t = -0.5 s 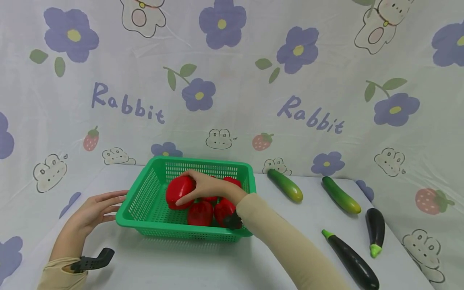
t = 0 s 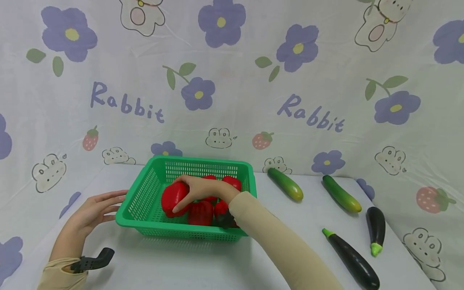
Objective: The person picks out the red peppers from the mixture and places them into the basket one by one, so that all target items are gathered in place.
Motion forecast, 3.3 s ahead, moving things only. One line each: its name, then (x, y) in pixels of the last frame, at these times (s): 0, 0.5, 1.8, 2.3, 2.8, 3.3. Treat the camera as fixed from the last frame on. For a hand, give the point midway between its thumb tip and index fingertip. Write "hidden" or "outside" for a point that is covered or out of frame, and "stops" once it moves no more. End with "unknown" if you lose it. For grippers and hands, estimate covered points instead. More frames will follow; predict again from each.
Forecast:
red bell pepper: (175, 199) (171, 204) (170, 208) (169, 211) (165, 211) (165, 211)
right hand: (183, 192) (180, 196) (179, 202) (181, 200) (185, 195) (203, 180)

